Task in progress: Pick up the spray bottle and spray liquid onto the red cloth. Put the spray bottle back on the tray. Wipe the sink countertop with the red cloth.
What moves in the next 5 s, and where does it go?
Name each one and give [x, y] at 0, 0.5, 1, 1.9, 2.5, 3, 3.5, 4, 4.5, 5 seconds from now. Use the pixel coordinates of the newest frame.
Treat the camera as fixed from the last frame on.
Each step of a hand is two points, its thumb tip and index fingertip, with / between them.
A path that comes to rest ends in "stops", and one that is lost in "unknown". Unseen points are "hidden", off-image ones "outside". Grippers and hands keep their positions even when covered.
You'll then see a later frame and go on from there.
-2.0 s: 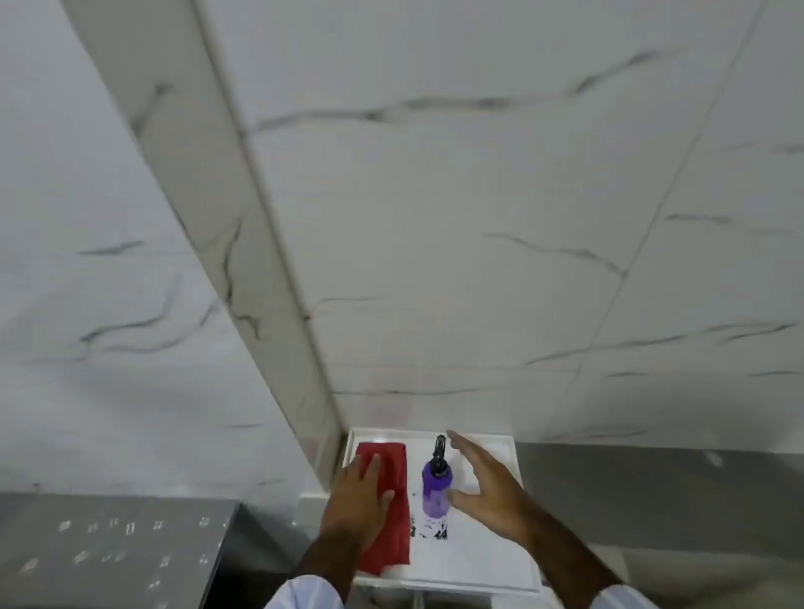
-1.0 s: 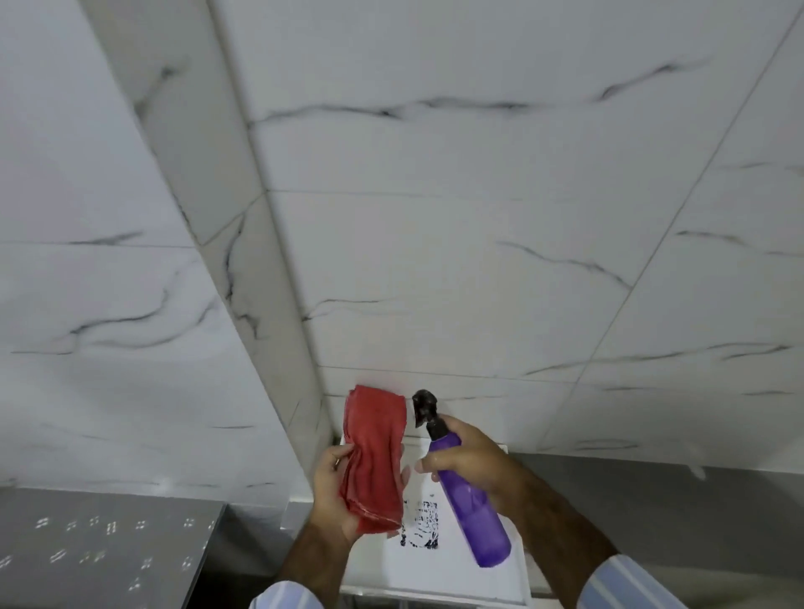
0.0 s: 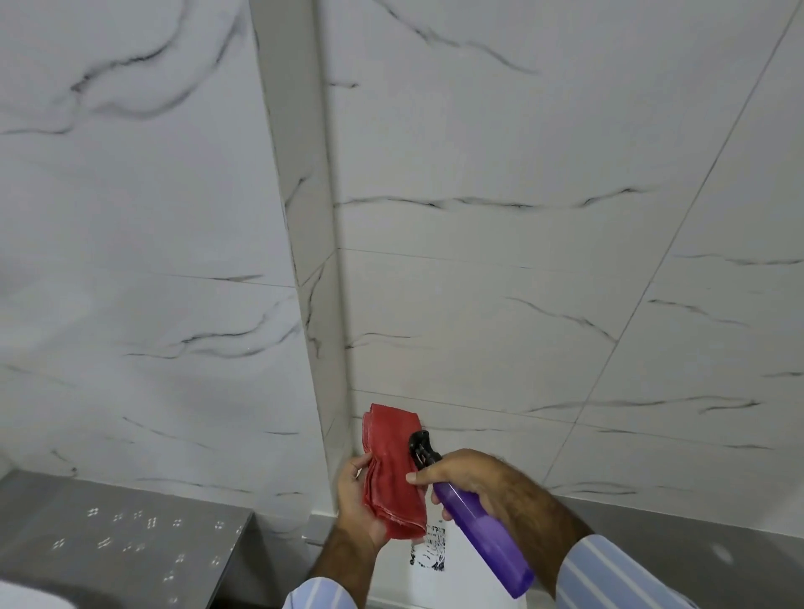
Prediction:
purple spray bottle: [475, 522] [468, 510] [446, 490] [433, 489] [433, 489] hidden hidden hidden hidden hidden
red cloth: [393, 472] [388, 471] [375, 486] [371, 502] [196, 517] [80, 503] [67, 501] [60, 516] [70, 532] [90, 525]
left hand: [380, 456]/[410, 456] [377, 454]/[401, 452] [368, 469]/[394, 472] [361, 483]/[396, 487] [176, 543]/[205, 519] [37, 532]/[41, 521] [32, 502]/[40, 494] outside outside outside
right hand: [407, 484]/[424, 489] [404, 473]/[419, 475] [418, 451]/[423, 449] [437, 488]/[425, 524] [212, 464]/[216, 457] [116, 511]/[115, 489] [110, 516]/[96, 501] [117, 522]/[107, 509] [41, 564]/[20, 546] [55, 542]/[69, 509]

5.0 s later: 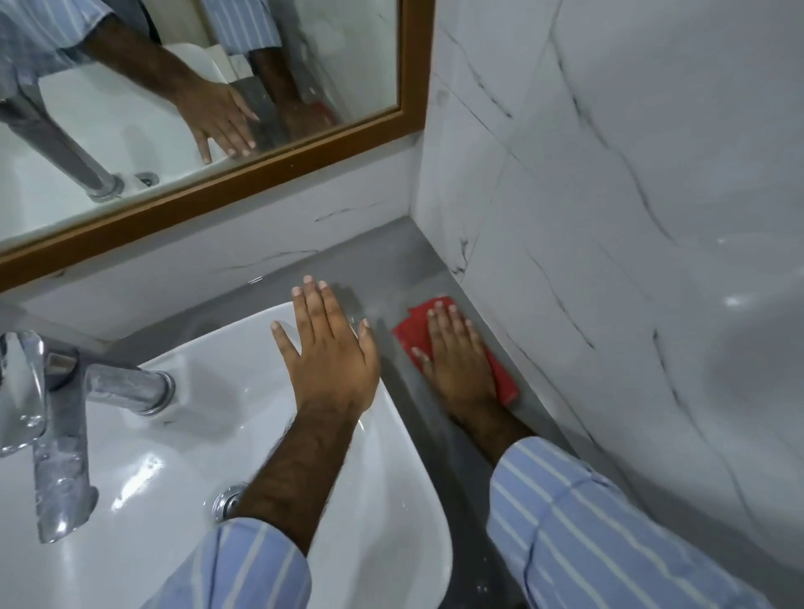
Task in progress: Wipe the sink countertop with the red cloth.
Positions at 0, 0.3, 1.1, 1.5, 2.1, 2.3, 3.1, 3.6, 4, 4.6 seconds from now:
red cloth: [452, 355] [520, 429] [483, 443] [555, 504] [495, 567] [456, 608] outside outside outside outside
left hand: [363, 320]/[320, 285] [361, 320]/[318, 286] [356, 321]/[316, 287] [355, 322]/[314, 289] [328, 594]/[300, 515] outside outside outside outside unknown
right hand: [421, 347]/[439, 313] [486, 422]/[502, 380] [449, 431]/[470, 391] [525, 478]/[554, 442] [439, 569]/[446, 503] [404, 594]/[418, 530] outside/[422, 585] outside outside outside

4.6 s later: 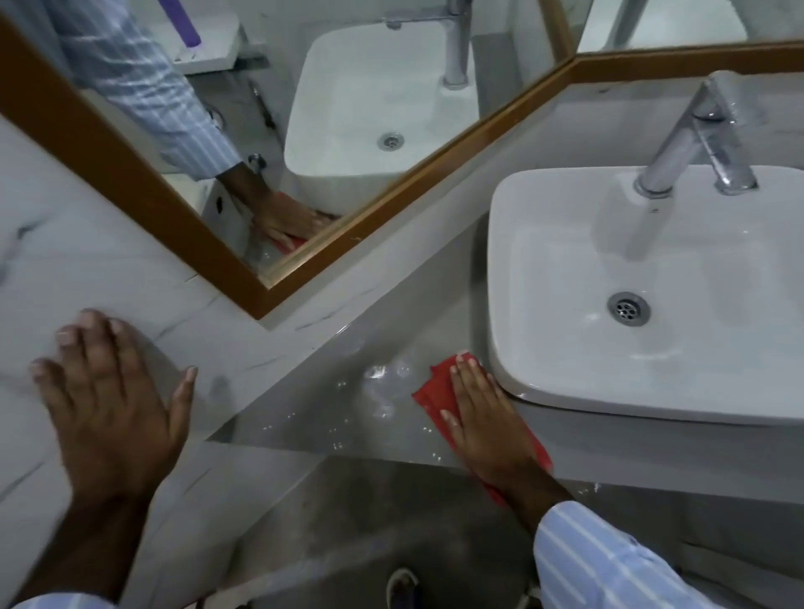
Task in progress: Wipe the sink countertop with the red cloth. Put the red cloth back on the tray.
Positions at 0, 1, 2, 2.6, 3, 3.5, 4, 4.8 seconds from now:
red cloth: [477, 424] [339, 403] [493, 455] [355, 421] [373, 421] [423, 412] outside outside
left hand: [187, 378]/[109, 332] [192, 358]/[113, 319] [194, 358]/[111, 321] [212, 366]/[131, 328] [340, 400]/[322, 383] [391, 391]/[382, 373] outside outside
right hand: [447, 411]/[460, 370] [301, 403]/[316, 358] [465, 454]/[464, 403] [336, 425]/[346, 374] [411, 440]/[430, 429] [474, 438]/[479, 417] outside outside

